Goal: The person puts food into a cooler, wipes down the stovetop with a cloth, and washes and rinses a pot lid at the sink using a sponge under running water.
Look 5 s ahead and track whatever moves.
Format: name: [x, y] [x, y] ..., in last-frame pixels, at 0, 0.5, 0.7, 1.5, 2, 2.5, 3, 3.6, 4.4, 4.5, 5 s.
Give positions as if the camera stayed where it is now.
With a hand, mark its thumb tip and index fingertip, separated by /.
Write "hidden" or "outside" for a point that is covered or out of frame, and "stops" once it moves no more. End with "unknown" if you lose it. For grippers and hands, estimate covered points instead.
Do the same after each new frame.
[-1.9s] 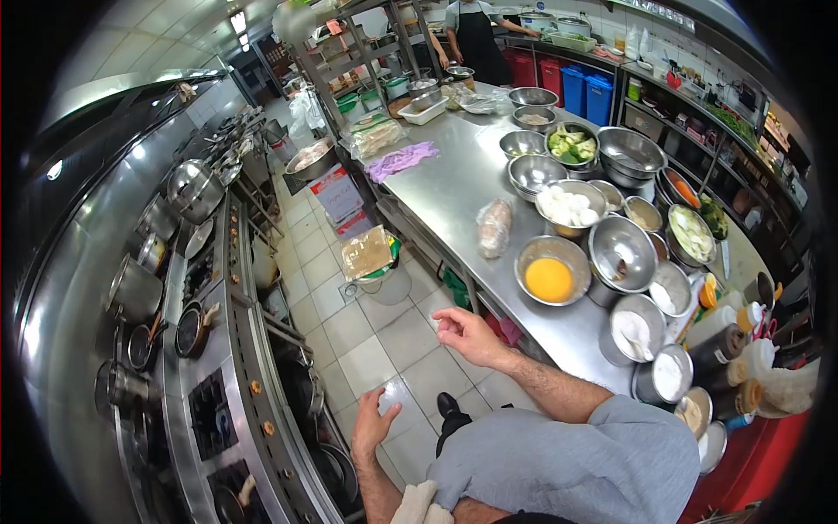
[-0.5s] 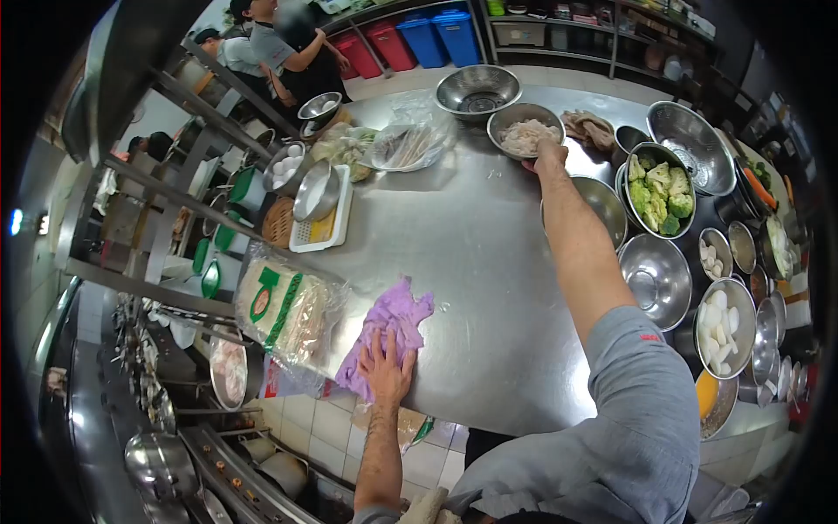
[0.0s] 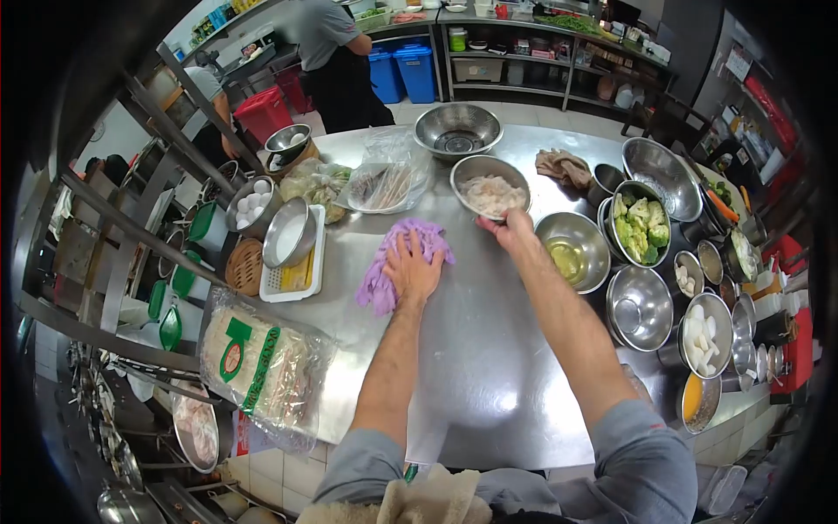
purple cloth: [403, 259] [444, 274] [432, 357] [581, 427] stops
steel bowl of raw chopped meat: [490, 189] [558, 342] [608, 444] outside outside outside outside hidden hidden hidden hidden
left hand: [441, 253]/[410, 232] [482, 296]/[482, 276] [476, 377]/[473, 354] [617, 434]/[611, 406] [410, 352]/[406, 345] [320, 270]/[333, 272] [625, 374]/[618, 357] [763, 457]/[765, 451] unknown
right hand: [501, 212]/[500, 201] [585, 381]/[587, 345] [610, 465]/[621, 430] outside/[658, 518] [620, 523]/[631, 494] [607, 513]/[624, 489] outside/[653, 523] outside [735, 509]/[733, 510] unknown

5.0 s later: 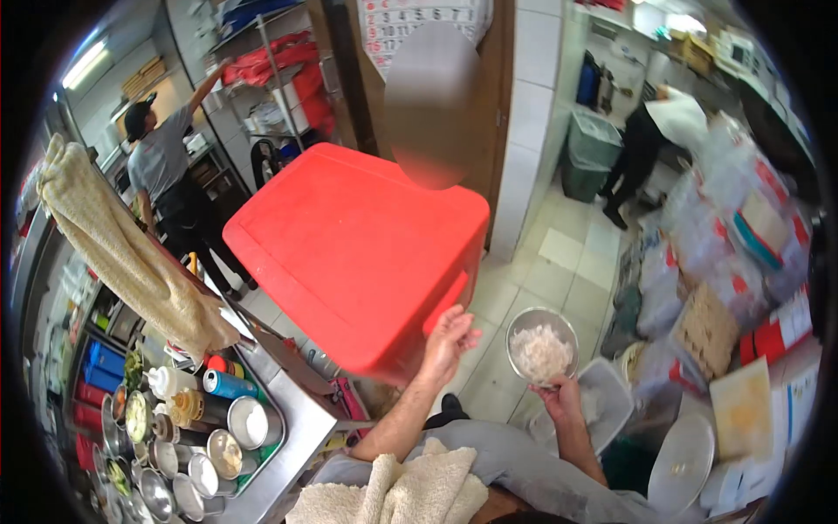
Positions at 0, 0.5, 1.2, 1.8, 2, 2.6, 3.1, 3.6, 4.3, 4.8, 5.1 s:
steel bowl of raw chopped meat: [542, 347] [525, 221] [461, 117] [394, 166] [376, 183] [400, 194] hidden hidden hidden hidden hidden
red cooler lid: [356, 249] [359, 247] [262, 237] [235, 288] [237, 304] [277, 282] [335, 250] stops
left hand: [464, 319]/[462, 309] [469, 249]/[474, 250] [398, 225]/[425, 197] [381, 220]/[379, 199] [379, 222]/[376, 204] [398, 227]/[390, 211] [476, 235]/[474, 247] [454, 310]/[433, 318] outside outside outside
right hand: [554, 377]/[561, 356] [545, 253]/[540, 245] [469, 158]/[461, 149] [372, 241]/[362, 240] [362, 265]/[354, 267] [377, 282]/[365, 280] [466, 163]/[461, 155] [421, 175]/[416, 175] outside outside outside

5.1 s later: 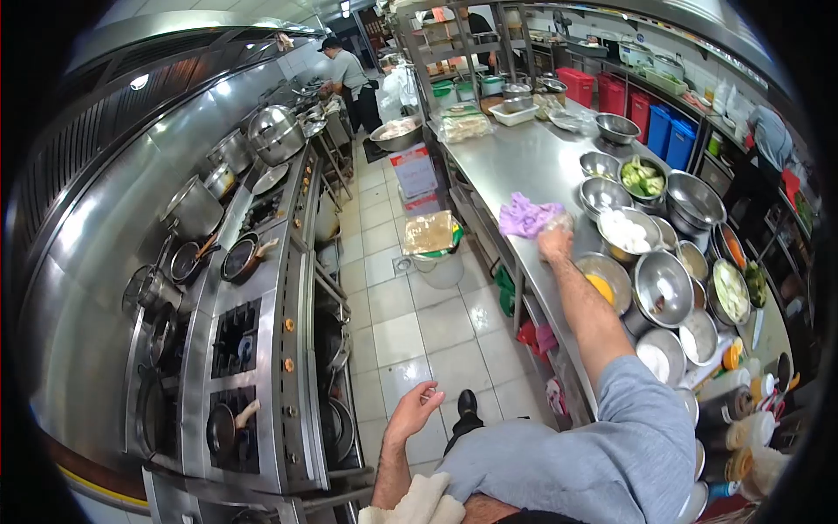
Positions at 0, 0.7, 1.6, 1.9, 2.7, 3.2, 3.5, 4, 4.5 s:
plastic-wrapped meat roll: [559, 227] [563, 233] [609, 437] outside hidden hidden hidden hidden hidden
left hand: [442, 395]/[435, 386] [433, 298]/[435, 297] [608, 457]/[623, 436] outside unknown
right hand: [543, 236]/[563, 225] [554, 224]/[566, 228] [580, 467]/[618, 433] outside unknown

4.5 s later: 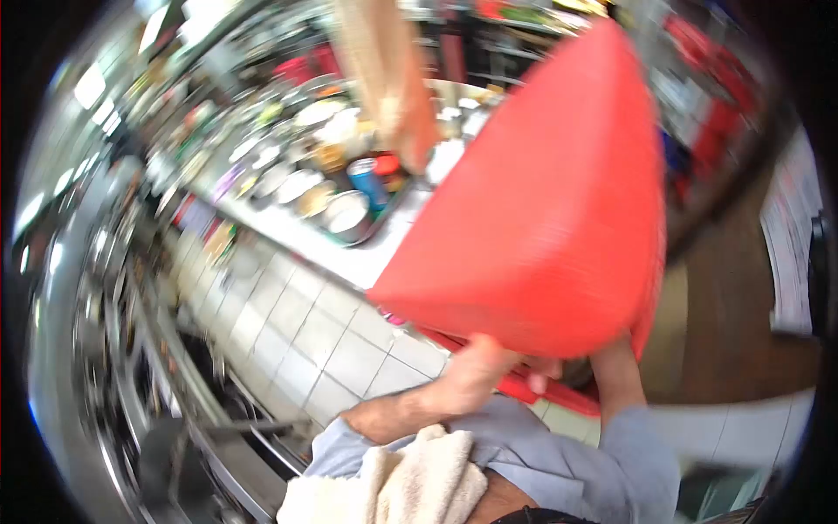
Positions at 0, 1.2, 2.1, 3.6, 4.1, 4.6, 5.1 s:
purple cloth: [229, 179] [229, 179] [229, 179] [209, 171] [195, 192] [144, 253] [117, 262]
red cooler lid: [537, 210] [101, 263] stops
left hand: [477, 338]/[545, 344] [258, 344]/[266, 334] [182, 286]/[184, 287] [158, 234]/[159, 239] [154, 244]/[156, 248] [139, 274]/[137, 276] [128, 286]/[128, 289]
right hand: [552, 276]/[554, 257] [374, 227]/[385, 214] [199, 232]/[201, 220] [201, 180]/[205, 170] [191, 188]/[193, 188] [142, 250]/[142, 252] [116, 262]/[116, 263]

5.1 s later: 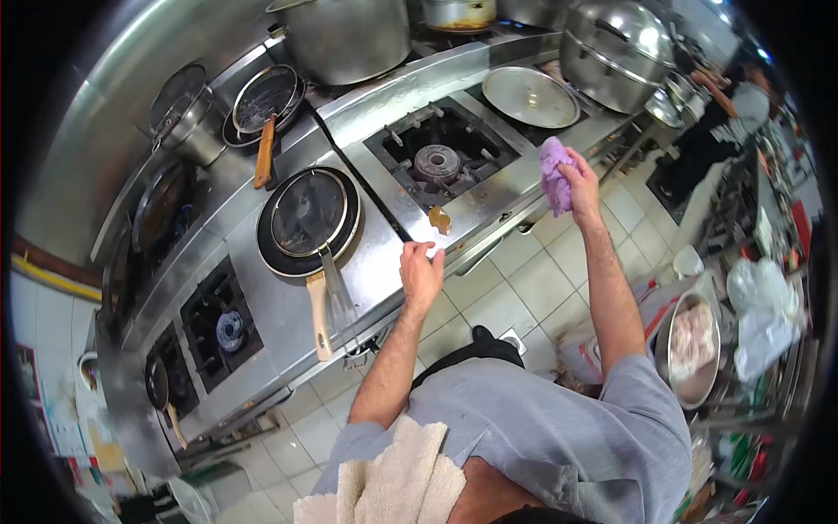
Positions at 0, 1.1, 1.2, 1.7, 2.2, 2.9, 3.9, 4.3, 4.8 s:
purple cloth: [555, 174] [406, 202] [379, 154] [459, 203] [414, 240] [338, 222] [310, 175] [352, 228] [336, 197]
brown food scrap: [440, 220] [407, 291] [407, 315] [393, 307] [348, 318] [290, 332] [287, 351] [288, 336] [292, 410]
black frying pan with mesh strainer on it: [309, 221] [309, 221] [309, 221] [309, 221] [309, 221] [282, 249] [281, 264] [272, 247] [272, 247]
left hand: [441, 253]/[432, 246] [412, 299]/[402, 304] [412, 322]/[403, 326] [396, 317]/[388, 320] [373, 321]/[362, 321] [295, 332]/[297, 335] [290, 351]/[291, 355] [287, 338]/[286, 339] [290, 412]/[287, 409]
right hand: [561, 164]/[561, 150] [408, 221]/[398, 213] [381, 175]/[373, 162] [472, 214]/[467, 203] [428, 245]/[424, 230] [343, 208]/[337, 204] [324, 198]/[311, 193] [373, 226]/[357, 221] [357, 222]/[348, 202]

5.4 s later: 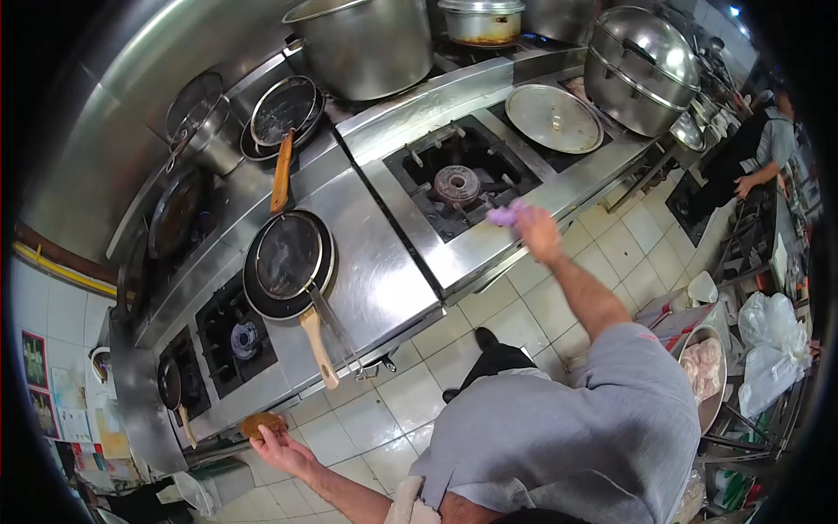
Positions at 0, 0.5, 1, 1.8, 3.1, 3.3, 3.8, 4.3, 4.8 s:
purple cloth: [508, 215] [512, 81] [538, 171] [644, 155] [350, 264] [361, 267] [207, 383] [204, 463] [200, 440]
brown food scrap: [263, 424] [298, 316] [382, 230] [458, 189] [349, 490] [325, 508] outside outside outside
left hand: [259, 428]/[254, 422] [296, 324]/[278, 312] [384, 233]/[367, 221] [463, 188]/[447, 185] [350, 491]/[346, 490] [326, 507]/[326, 507] outside outside outside
right hand: [521, 227]/[520, 219] [501, 102]/[499, 89] [523, 209]/[520, 199] [644, 163]/[647, 160] [355, 244]/[345, 233] [345, 239]/[334, 229] [218, 338]/[213, 326] [220, 433]/[213, 429] [162, 410]/[152, 400]

